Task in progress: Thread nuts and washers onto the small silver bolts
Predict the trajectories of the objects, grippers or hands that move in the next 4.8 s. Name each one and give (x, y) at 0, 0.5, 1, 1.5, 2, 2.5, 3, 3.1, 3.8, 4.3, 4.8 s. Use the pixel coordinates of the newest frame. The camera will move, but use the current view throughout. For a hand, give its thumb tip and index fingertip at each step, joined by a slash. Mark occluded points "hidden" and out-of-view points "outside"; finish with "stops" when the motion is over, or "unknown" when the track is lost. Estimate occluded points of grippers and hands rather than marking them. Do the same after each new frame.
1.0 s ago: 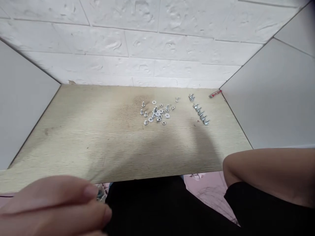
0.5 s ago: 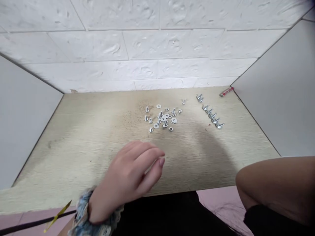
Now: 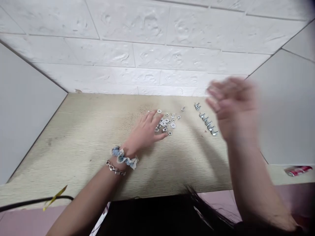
pile of silver nuts, washers and bolts: (166, 123) (163, 123) (158, 113) (157, 104) (161, 106) stops
bunch of assembled silver bolts: (209, 124) (209, 124) (209, 124) (209, 124) (209, 124) (209, 124) (209, 124) (209, 124) (209, 124) (209, 124) (205, 116)
small pair of silver bolts with washers: (197, 106) (197, 106) (197, 106) (197, 106) (197, 106) (197, 106) (197, 104) (195, 104) (166, 112) (148, 122) (152, 123)
small silver bolt: (183, 109) (183, 109) (183, 109) (183, 109) (183, 109) (174, 103) (172, 104) (172, 104) hidden hidden hidden
left hand: (167, 133)/(164, 115) (160, 132)/(160, 112) (157, 115)/(159, 112) (156, 106)/(159, 100) (155, 108)/(154, 99) (149, 105)/(149, 98) (133, 109)/(132, 101) (134, 110)/(133, 102) (148, 119)/(150, 110) (152, 126)/(150, 125) (152, 124)/(152, 122)
right hand: (198, 108)/(201, 92) (162, 137)/(163, 112) (158, 115)/(156, 111) (157, 107)/(156, 100) (190, 103)/(189, 99) (181, 101)/(180, 96) (194, 106)/(197, 105) (194, 106)/(196, 104) (167, 114)/(164, 115) (150, 123)/(148, 125) (200, 114)/(206, 109)

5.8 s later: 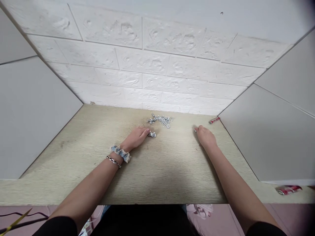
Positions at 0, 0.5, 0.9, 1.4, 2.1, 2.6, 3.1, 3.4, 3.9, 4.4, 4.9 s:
bunch of assembled silver bolts: (196, 131) hidden hidden hidden (162, 135) hidden hidden hidden hidden hidden hidden
silver bolt with nut and washer: hidden hidden hidden hidden (155, 126) (160, 132) stops
left hand: (150, 129)/(153, 134) (148, 128)/(152, 133) (153, 134)/(153, 134) (150, 135)/(152, 134) (157, 128)/(157, 127) (161, 134)/(162, 132) (160, 135)/(163, 131) (160, 135)/(162, 131) (158, 132)/(160, 128) (158, 132)/(160, 129) (161, 135)/(162, 130)
right hand: (196, 129)/(198, 132) (187, 128)/(191, 131) (159, 130)/(163, 131) (156, 130)/(159, 132) (166, 127)/(167, 126) (161, 130)/(165, 138) (160, 132)/(164, 141) (161, 134)/(160, 134) (160, 134)/(156, 133) (160, 134)/(156, 132) (160, 133)/(161, 133)

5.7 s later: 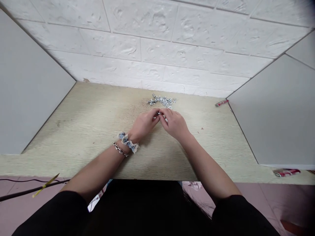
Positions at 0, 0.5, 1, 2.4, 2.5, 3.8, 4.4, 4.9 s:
left hand: (159, 117)/(161, 112) (162, 119)/(162, 115) (161, 115)/(160, 112) (165, 115)/(162, 117) (165, 114)/(162, 118) (161, 112)/(158, 109) (167, 118)/(164, 114) (165, 117)/(166, 114)
right hand: (161, 115)/(159, 114) (160, 115)/(163, 120) (164, 109)/(165, 118) (165, 109)/(162, 113) (165, 109)/(162, 113) (174, 106)/(166, 120) (168, 105)/(166, 124) (164, 109)/(168, 121)

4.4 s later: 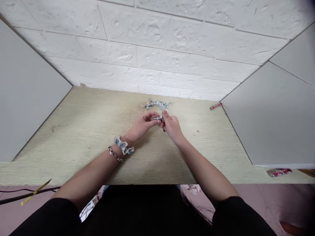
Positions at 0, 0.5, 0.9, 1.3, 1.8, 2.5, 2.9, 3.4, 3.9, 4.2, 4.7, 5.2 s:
silver bolt with nut and washer: (160, 118) (159, 120) (157, 117) (156, 114) (159, 119) (157, 115) (157, 116) (158, 116) (159, 120) (156, 118) (156, 113) (159, 116)
left hand: (163, 122)/(160, 118) (161, 121)/(162, 118) (158, 115)/(157, 121) (156, 113)/(156, 116) (159, 119)/(161, 116) (157, 114)/(158, 118) (157, 114)/(158, 116) (159, 117)/(158, 115) (161, 120)/(160, 117) (158, 116)/(158, 117) (154, 112)/(155, 114) (158, 118)/(158, 115)
right hand: (163, 110)/(163, 127) (160, 113)/(164, 125) (157, 117)/(159, 119) (159, 118)/(156, 120) (160, 114)/(163, 127) (159, 116)/(158, 116) (163, 118)/(156, 115) (157, 116)/(160, 128) (160, 113)/(164, 126) (158, 114)/(160, 119) (162, 118)/(156, 119) (157, 119)/(162, 129)

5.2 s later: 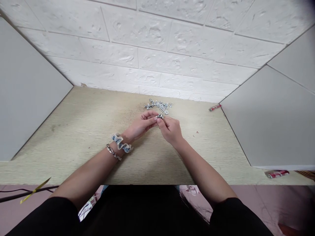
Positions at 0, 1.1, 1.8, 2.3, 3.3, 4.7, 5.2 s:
left hand: (158, 119)/(158, 116) (155, 113)/(156, 116) (156, 116)/(156, 113) (159, 118)/(160, 117) (154, 113)/(154, 113) (158, 117)/(158, 121) (156, 114)/(156, 118)
right hand: (157, 119)/(162, 129) (161, 120)/(155, 115) (158, 118)/(160, 128) (159, 115)/(163, 125) (158, 119)/(156, 122) (158, 117)/(161, 122) (160, 120)/(154, 118)

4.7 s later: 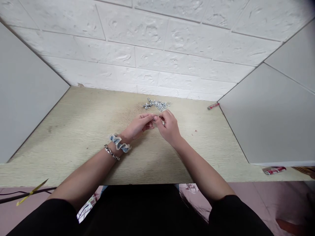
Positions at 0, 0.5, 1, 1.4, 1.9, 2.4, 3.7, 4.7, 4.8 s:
left hand: (157, 116)/(157, 121) (154, 114)/(155, 118) (155, 115)/(155, 116) (157, 118)/(157, 116) (159, 121)/(159, 119) (156, 114)/(154, 120) (156, 116)/(156, 116) (159, 121)/(160, 116) (159, 120)/(160, 115)
right hand: (156, 117)/(159, 122) (159, 119)/(152, 118) (154, 120)/(158, 128) (159, 114)/(162, 126) (159, 112)/(166, 126) (155, 119)/(158, 121) (158, 113)/(159, 127) (159, 111)/(163, 125) (159, 111)/(161, 124)

